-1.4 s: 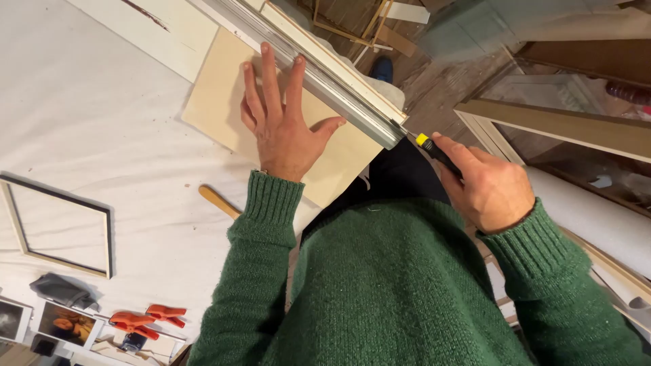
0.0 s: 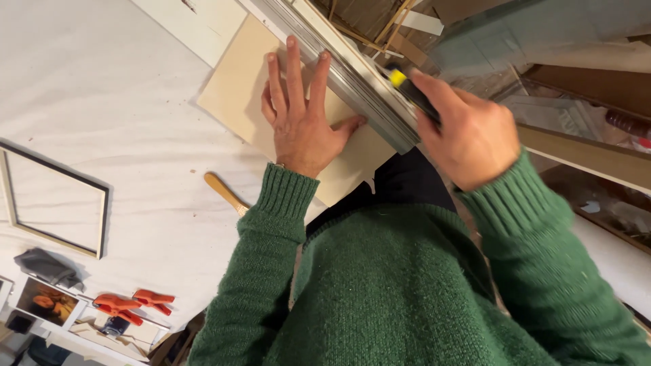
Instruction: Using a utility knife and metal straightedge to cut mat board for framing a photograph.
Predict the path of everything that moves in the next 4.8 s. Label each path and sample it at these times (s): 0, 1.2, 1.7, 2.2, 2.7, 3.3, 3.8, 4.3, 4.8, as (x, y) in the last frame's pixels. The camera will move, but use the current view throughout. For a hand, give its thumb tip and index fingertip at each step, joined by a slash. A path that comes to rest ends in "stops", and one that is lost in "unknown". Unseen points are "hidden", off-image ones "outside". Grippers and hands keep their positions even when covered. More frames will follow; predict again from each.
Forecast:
yellow and black utility knife: (410, 90) (367, 53) (469, 140) (450, 159) (386, 91) (317, 45) (328, 60) (413, 150) (512, 147)
metal straightedge: (341, 75) (342, 80) (335, 87) (330, 79) (336, 85) (323, 69) (333, 74) (340, 78) (339, 80)
left hand: (365, 122)/(325, 54) (366, 121)/(324, 55) (375, 112)/(314, 67) (381, 120)/(300, 52) (382, 126)/(302, 52) (382, 126)/(302, 48) stops
right hand: (420, 113)/(418, 69) (374, 72)/(374, 36) (464, 159)/(481, 129) (449, 179)/(458, 147) (400, 110)/(377, 70) (334, 65)/(306, 26) (341, 74)/(316, 43) (426, 164)/(404, 133) (509, 158)/(514, 130)

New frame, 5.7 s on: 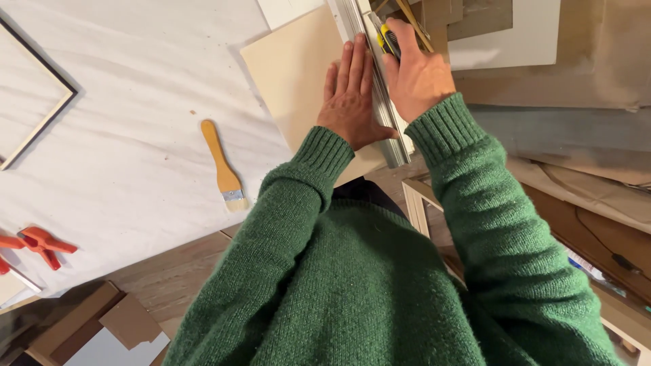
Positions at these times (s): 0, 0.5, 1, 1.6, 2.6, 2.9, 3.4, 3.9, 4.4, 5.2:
yellow and black utility knife: (389, 40) (375, 29) (393, 90) (435, 196) (375, 36) (381, 53) (428, 192) (410, 86) (378, 33) (412, 142)
right hand: (386, 57)/(398, 22) (377, 47)/(377, 15) (397, 109)/(395, 81) (433, 208)/(432, 186) (377, 52)/(373, 17) (385, 70)/(381, 37) (432, 204)/(425, 178) (410, 101)/(408, 65) (379, 49)/(375, 13) (417, 157)/(410, 129)

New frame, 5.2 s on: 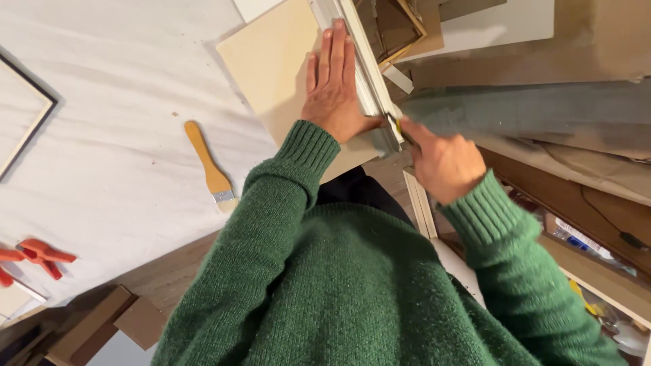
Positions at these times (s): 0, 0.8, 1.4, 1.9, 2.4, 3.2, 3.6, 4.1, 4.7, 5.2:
yellow and black utility knife: (405, 133) (394, 63) (356, 14) (402, 122) (444, 190) (359, 16) (357, 29) (407, 151) (437, 135) (356, 14)
metal straightedge: (361, 76) (359, 71) (358, 69) (361, 73) (358, 79) (351, 65) (353, 73) (356, 72) (354, 71) (350, 68)
left hand: (391, 122)/(343, 38) (384, 125)/(342, 33) (386, 124)/(343, 30) (387, 122)/(343, 34) (383, 120)/(342, 38) (380, 125)/(340, 33) (379, 124)/(340, 34) (384, 125)/(339, 35) (377, 116)/(334, 26) (377, 121)/(332, 25)
right hand: (411, 148)/(403, 119) (394, 80)/(391, 40) (363, 34)/outside (409, 139)/(400, 109) (450, 203)/(443, 179) (360, 36)/outside (365, 49)/(357, 11) (412, 163)/(406, 135) (436, 151)/(436, 121) (355, 31)/outside

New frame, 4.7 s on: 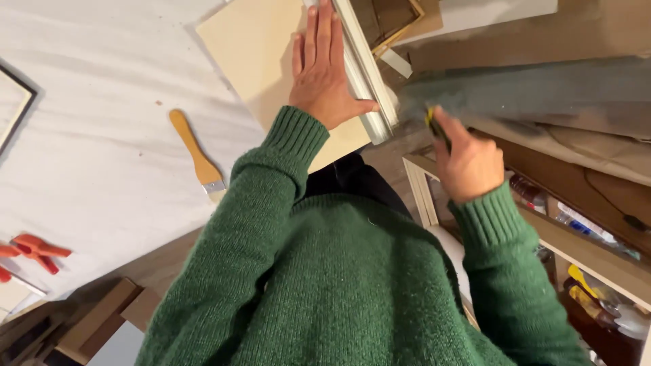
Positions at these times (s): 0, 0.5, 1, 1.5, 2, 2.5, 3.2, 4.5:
yellow and black utility knife: (437, 127) (352, 3) (351, 17) (398, 132) (402, 140) (442, 159) (412, 145) (419, 37)
metal straightedge: (351, 63) (346, 59) (344, 59) (349, 61) (349, 60) (355, 58) (330, 80) (83, 120)
cream mat board sheets: (277, 71) (277, 71) (277, 71) (277, 71) (277, 71) (277, 71) (277, 71) (304, 64)
thin mat board strip: (366, 53) (366, 53) (366, 53) (366, 53) (366, 53) (366, 53) (366, 53) (370, 39)
left hand: (376, 109)/(329, 16) (376, 114)/(328, 15) (373, 112)/(327, 17) (374, 108)/(324, 16) (372, 106)/(324, 14) (377, 104)/(332, 12) (363, 94)/(300, 48) (259, 113)/(236, 106)
right hand: (437, 144)/(437, 113) (351, 21)/outside (357, 37)/(351, 3) (406, 152)/(399, 120) (410, 157)/(403, 126) (429, 171)/(448, 163) (386, 163)/(396, 151) (392, 54)/(403, 55)

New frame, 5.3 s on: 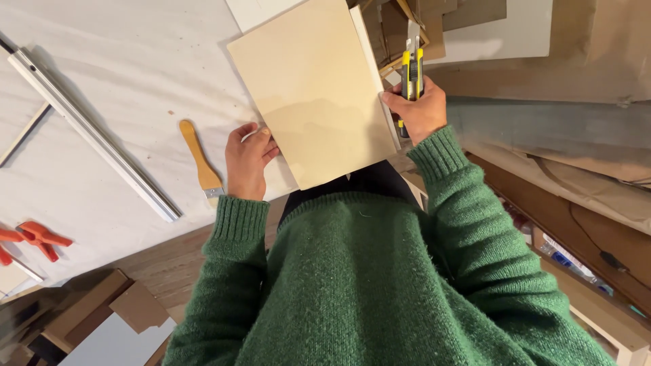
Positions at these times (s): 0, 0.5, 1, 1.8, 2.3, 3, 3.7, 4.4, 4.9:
yellow and black utility knife: (411, 76) (412, 70) (412, 67) (417, 75) (427, 78) (431, 147) (418, 151) (409, 148) (421, 173)
thin mat board strip: (375, 77) (372, 77) (378, 79) (389, 78) (384, 94) (376, 90) stops
left hand: (263, 130)/(256, 125) (342, 116)/(325, 85) (363, 96)/(356, 66) (361, 92)/(356, 65) (403, 71)/(386, 62) (401, 78)/(380, 60) (398, 78)/(378, 63) (397, 74)/(379, 61) (401, 68)/(381, 61)
right hand: (384, 94)/(399, 92) (387, 88)/(399, 84) (389, 82)/(403, 78) (402, 79)/(400, 80) (417, 81)/(416, 82) (432, 158)/(447, 137) (420, 160)/(425, 132) (416, 161)/(416, 138) (442, 187)/(447, 193)

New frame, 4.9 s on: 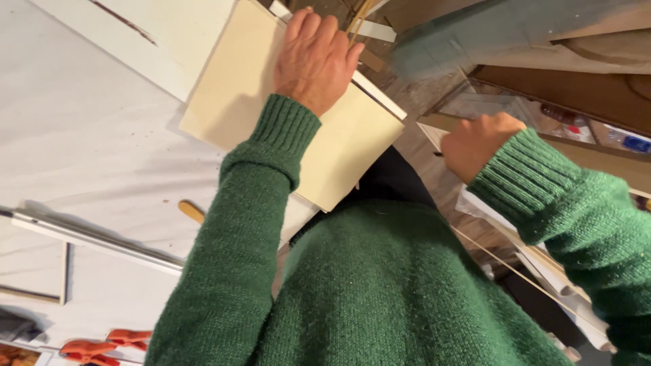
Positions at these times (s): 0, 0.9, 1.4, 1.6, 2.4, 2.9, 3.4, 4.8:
yellow and black utility knife: (436, 140) (469, 161) (470, 182) (468, 183) (407, 194) (329, 216) (276, 215) hidden
cream mat board sheets: (291, 106) (300, 120) (300, 120) (300, 120) (300, 120) (300, 120) (287, 121) (280, 54)
thin mat board strip: (354, 77) (239, 73) (210, 268) (269, 287) (258, 284) hidden hidden hidden
left hand: (365, 47)/(342, 49) (197, 89)/(239, 108) (217, 272)/(218, 264) (279, 281)/(282, 280) (280, 270)/(272, 270) (269, 278)/(272, 275) (283, 274)/(287, 273) (217, 136)/(217, 106)
right hand: (462, 148)/(471, 151) (470, 172)/(483, 160) (468, 190)/(479, 179) (468, 193)/(481, 180) (406, 211)/(416, 190) (329, 236)/(326, 224) (309, 179)/(305, 167) (418, 13)/(406, 22)

